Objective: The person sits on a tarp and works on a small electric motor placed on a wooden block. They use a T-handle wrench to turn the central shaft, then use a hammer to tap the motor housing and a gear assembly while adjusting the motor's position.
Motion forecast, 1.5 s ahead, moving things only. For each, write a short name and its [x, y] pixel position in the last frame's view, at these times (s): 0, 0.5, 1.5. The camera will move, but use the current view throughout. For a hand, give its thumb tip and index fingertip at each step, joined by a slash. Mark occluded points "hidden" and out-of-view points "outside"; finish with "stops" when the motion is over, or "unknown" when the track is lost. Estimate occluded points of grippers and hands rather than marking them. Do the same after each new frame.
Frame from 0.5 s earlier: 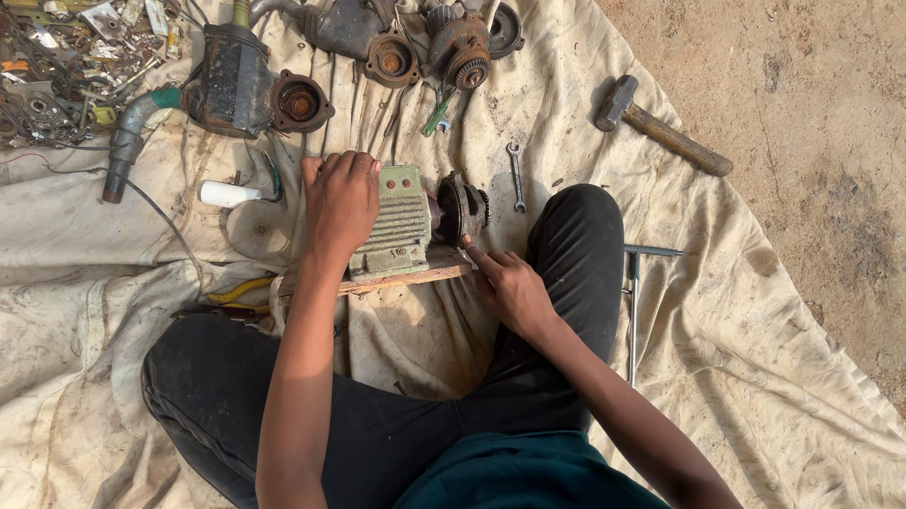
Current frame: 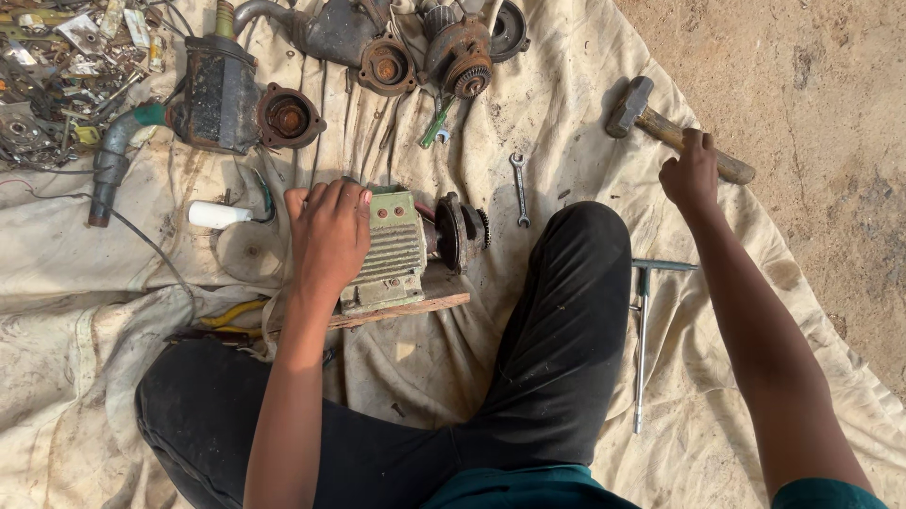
wooden-handled hammer: [672, 134] [669, 144] [475, 341]
left hand: [368, 196]/[362, 201] [365, 222]/[360, 230] [369, 202]/[364, 206]
right hand: [672, 159]/[687, 126] [667, 159]/[697, 135] [470, 388]/[476, 367]

